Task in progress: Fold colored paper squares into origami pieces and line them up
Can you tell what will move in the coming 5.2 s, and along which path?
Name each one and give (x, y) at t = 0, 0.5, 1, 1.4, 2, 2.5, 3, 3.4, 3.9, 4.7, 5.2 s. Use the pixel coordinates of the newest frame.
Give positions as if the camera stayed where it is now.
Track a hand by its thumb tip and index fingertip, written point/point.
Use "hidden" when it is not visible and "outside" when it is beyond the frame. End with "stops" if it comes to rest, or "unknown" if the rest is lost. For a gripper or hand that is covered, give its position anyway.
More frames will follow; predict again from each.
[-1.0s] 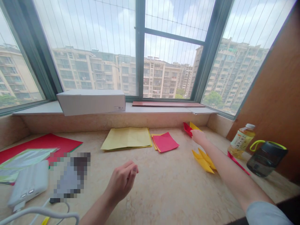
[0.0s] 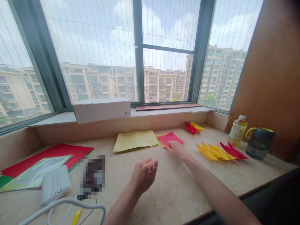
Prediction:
red paper square: (170, 138) (173, 137) (163, 140) (156, 150) (151, 160) (155, 154) (157, 156) (157, 157) (155, 142) (150, 142) (150, 147)
white power bank: (56, 184) (56, 184) (56, 184) (56, 184) (56, 184) (56, 184) (56, 188) (49, 195) (54, 187) stops
left hand: (156, 162)/(155, 173) (171, 175)/(163, 181) (152, 161)/(153, 157) (150, 157)/(152, 158) (148, 157)/(151, 155) (141, 156)/(144, 155) (47, 204)/(48, 199) outside (146, 150)/(144, 141) (145, 161)/(150, 160) (138, 153)/(134, 142)
right hand: (167, 147)/(167, 146) (168, 148)/(170, 147) (159, 152)/(160, 155) (153, 170)/(149, 170) (161, 154)/(161, 158) (166, 149)/(166, 151) (166, 149)/(166, 151) (165, 150)/(163, 151) (166, 148)/(162, 146) (164, 149)/(161, 150) (162, 151)/(159, 148)

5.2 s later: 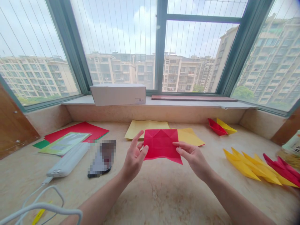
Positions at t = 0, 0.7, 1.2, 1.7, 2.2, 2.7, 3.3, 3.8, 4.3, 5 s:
red paper square: (162, 145) (168, 161) (167, 162) (160, 155) (158, 150) (172, 156) (166, 153) (163, 158) (160, 165) (160, 163)
left hand: (147, 146)/(144, 132) (156, 151)/(154, 145) (151, 154)/(154, 152) (147, 150)/(148, 148) (143, 146)/(144, 146) (157, 156)/(159, 170) (159, 155)/(154, 170) (159, 153)/(157, 170) (164, 159)/(166, 170) (160, 153)/(161, 161)
right hand: (176, 148)/(172, 144) (177, 151)/(178, 149) (182, 155)/(178, 154) (177, 158)/(168, 149) (172, 164)/(171, 140) (183, 147)/(178, 135) (171, 155)/(166, 150) (173, 156)/(167, 147) (166, 170)/(159, 155) (165, 169)/(161, 151)

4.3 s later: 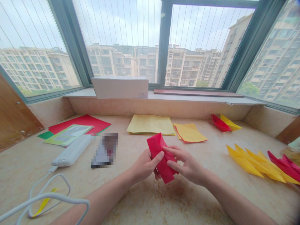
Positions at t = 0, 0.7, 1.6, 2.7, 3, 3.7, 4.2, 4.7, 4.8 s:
red paper square: (162, 159) (162, 157) (170, 151) (168, 168) (169, 162) (164, 166) (166, 164) (163, 153) (163, 153)
left hand: (166, 152)/(168, 163) (162, 147)/(163, 154) (166, 155)/(167, 154) (174, 169)/(173, 171) (172, 162)/(172, 163) (169, 157)/(170, 157) (166, 150)/(169, 157) (162, 146)/(164, 143) (164, 148)/(166, 145)
right hand: (168, 163)/(161, 149) (167, 162)/(163, 145) (179, 143)/(176, 139) (173, 150)/(168, 143) (173, 151)/(170, 142) (171, 159)/(163, 149) (172, 155)/(163, 151) (167, 165)/(161, 159) (168, 161)/(164, 162)

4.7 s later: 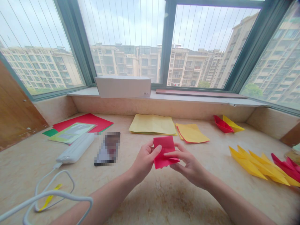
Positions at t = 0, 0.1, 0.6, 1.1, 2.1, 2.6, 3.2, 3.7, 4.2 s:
red paper square: (165, 152) (166, 152) (167, 151) (169, 151) (171, 157) (169, 154) (168, 152) (168, 152) (168, 154)
left hand: (165, 145)/(166, 142) (167, 147)/(168, 144) (172, 157)/(170, 146) (172, 157)/(172, 148) (169, 160)/(170, 156) (168, 155)/(165, 147) (165, 148)/(165, 151) (166, 149)/(166, 154) (166, 151)/(164, 157)
right hand: (170, 164)/(163, 158) (171, 160)/(166, 162) (173, 160)/(176, 149) (175, 159)/(175, 147) (175, 161)/(176, 149) (173, 152)/(173, 141) (175, 149)/(175, 150) (177, 147)/(170, 140) (170, 155)/(166, 148)

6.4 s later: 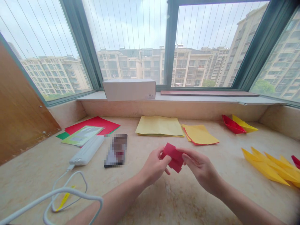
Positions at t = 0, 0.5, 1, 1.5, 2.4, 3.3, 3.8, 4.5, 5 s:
red paper square: (172, 157) (178, 162) (177, 169) (176, 168) (177, 178) (178, 182) (179, 184) (178, 180) (182, 175)
left hand: (175, 154)/(176, 152) (175, 172)/(183, 159) (183, 167)/(183, 158) (183, 165)/(182, 153) (184, 177)/(185, 167) (182, 168)/(185, 174) (180, 179)/(192, 176) (184, 170)/(189, 167) (185, 176)/(186, 163)
right hand: (182, 156)/(175, 148) (186, 147)/(180, 146) (184, 151)/(179, 147) (186, 150)/(181, 145) (185, 156)/(179, 157) (182, 165)/(180, 167) (180, 164)/(178, 160) (184, 160)/(177, 162) (184, 153)/(182, 144)

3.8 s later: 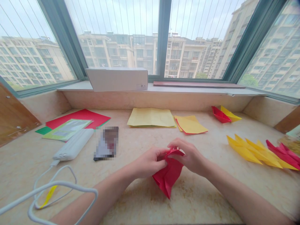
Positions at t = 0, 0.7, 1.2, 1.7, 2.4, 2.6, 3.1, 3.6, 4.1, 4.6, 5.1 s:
red paper square: (169, 172) (168, 168) (172, 163) (168, 157) (158, 140) (159, 142) (165, 147) (172, 154) (166, 170) (166, 167) (168, 168)
left hand: (170, 167)/(182, 163) (174, 158)/(179, 155) (175, 164)/(176, 152) (173, 156)/(173, 147) (162, 140)/(161, 138) (161, 140)/(160, 138) (169, 149)/(170, 144) (152, 131)/(167, 137) (173, 163)/(175, 166) (175, 158)/(173, 159) (174, 168)/(174, 153)
right hand: (170, 153)/(169, 150) (174, 150)/(167, 151) (175, 142)/(173, 134) (176, 140)/(174, 132) (170, 151)/(166, 149) (173, 143)/(170, 145) (179, 137)/(177, 137) (177, 140)/(175, 137) (173, 149)/(169, 150) (174, 149)/(167, 148) (176, 146)/(170, 143)

